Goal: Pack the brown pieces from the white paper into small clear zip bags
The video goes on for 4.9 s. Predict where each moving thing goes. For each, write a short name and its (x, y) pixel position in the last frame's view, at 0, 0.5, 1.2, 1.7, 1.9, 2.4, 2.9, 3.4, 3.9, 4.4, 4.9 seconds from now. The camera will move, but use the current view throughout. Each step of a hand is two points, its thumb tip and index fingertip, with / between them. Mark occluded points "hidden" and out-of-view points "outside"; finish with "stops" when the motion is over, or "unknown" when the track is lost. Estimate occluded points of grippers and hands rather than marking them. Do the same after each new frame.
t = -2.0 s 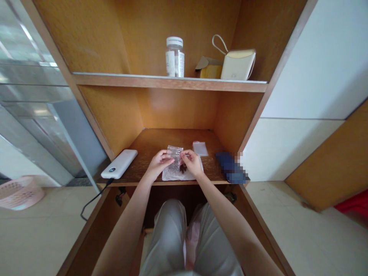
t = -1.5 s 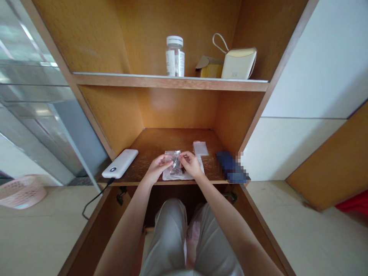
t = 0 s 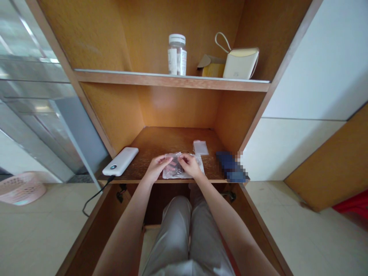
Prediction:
right hand: (178, 159)/(179, 163) (178, 159)/(179, 164) (179, 156)/(178, 159) (180, 156)/(179, 160) (180, 157)/(179, 161) (178, 159)/(177, 163) (176, 161)/(175, 163) (175, 162)/(174, 164) (175, 162)/(174, 164) (178, 158)/(178, 160) (185, 153)/(185, 156)

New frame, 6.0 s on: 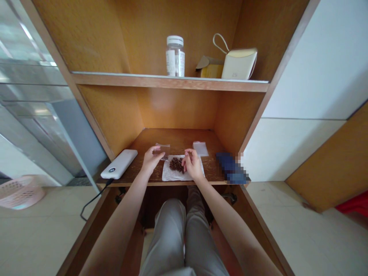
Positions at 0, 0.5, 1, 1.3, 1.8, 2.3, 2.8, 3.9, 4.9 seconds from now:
small clear zip bag: hidden hidden hidden hidden (198, 146) (201, 141) (189, 143) (184, 148) (180, 148)
left hand: (164, 152)/(161, 148) (166, 158)/(168, 156) (166, 157)/(167, 157) (165, 157)/(166, 157) (165, 157)/(166, 157) (165, 156)/(166, 156) (164, 156)/(166, 155) (177, 144)/(179, 146) (183, 150)/(184, 153)
right hand: (186, 153)/(186, 153) (181, 159)/(178, 157) (184, 155)/(183, 151) (197, 148)/(197, 144) (196, 149)/(199, 147) (201, 145)/(201, 145) (190, 149)/(191, 149) (185, 155)/(184, 154) (185, 154)/(183, 153)

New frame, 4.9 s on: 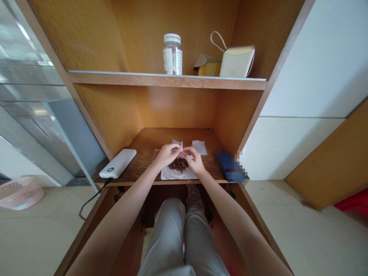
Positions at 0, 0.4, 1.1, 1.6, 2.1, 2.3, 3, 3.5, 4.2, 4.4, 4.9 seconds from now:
small clear zip bag: (178, 147) (178, 148) (179, 148) (180, 147) (179, 147) (180, 147) (181, 148) (181, 152) (174, 149) (168, 150) (165, 156)
left hand: (182, 149)/(183, 152) (182, 151)/(183, 153) (181, 155)/(182, 156) (181, 154)/(183, 155) (181, 153)/(183, 154) (182, 154)/(184, 155) (182, 153)/(184, 154) (179, 159)/(187, 146) (180, 154)/(176, 145) (174, 153)/(171, 147) (170, 159)/(169, 155)

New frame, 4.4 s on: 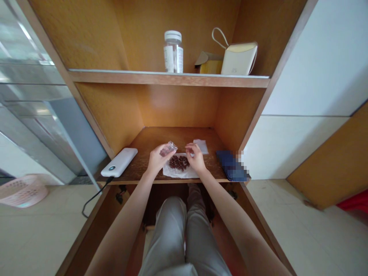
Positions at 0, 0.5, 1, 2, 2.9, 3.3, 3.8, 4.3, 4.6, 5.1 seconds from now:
small clear zip bag: (169, 149) (165, 155) (168, 158) stops
left hand: (175, 152)/(172, 147) (171, 158)/(170, 154) (175, 164)/(172, 155) (175, 163)/(174, 159) (174, 161)/(173, 153) stops
right hand: (187, 151)/(184, 150) (182, 157)/(182, 158) (181, 151)/(180, 151) (168, 157)/(168, 161) (172, 154)/(169, 154) (175, 151)/(173, 151) (191, 158)/(191, 159) (190, 157)/(190, 157) (178, 152)/(178, 153) (173, 155)/(172, 157)

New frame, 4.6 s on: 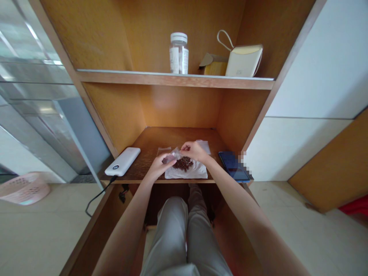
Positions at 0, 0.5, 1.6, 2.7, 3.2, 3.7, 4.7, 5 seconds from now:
right hand: (182, 152)/(181, 153) (176, 155)/(176, 157) (194, 159)/(190, 159) (178, 150)/(176, 152) (190, 157)/(187, 158) (181, 153)/(180, 153) (187, 156)/(184, 158) (184, 154)/(182, 155)

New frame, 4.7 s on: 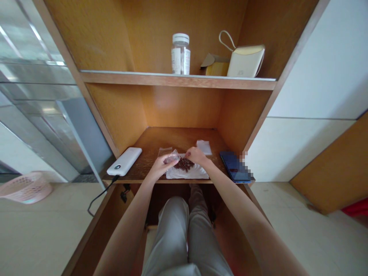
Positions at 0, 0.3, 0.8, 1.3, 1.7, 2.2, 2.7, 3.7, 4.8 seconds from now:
small clear zip bag: (173, 158) (173, 158) (172, 157) (176, 155) (179, 154) (179, 156) (178, 162) (177, 164) (176, 166)
left hand: (178, 162)/(178, 156) (178, 161)/(178, 156) (177, 161)/(177, 157) (172, 154)/(174, 156) (172, 156)/(172, 159) (174, 157)/(173, 157) (174, 158)/(173, 159) (174, 158)/(176, 160) (175, 161)/(176, 162)
right hand: (188, 156)/(185, 158) (185, 154)/(184, 155) (175, 155)/(175, 159) (183, 149)/(184, 150) (188, 147)/(188, 148) (183, 153)/(182, 154) (179, 158)/(179, 159) (181, 156)/(185, 164) (178, 161)/(176, 163)

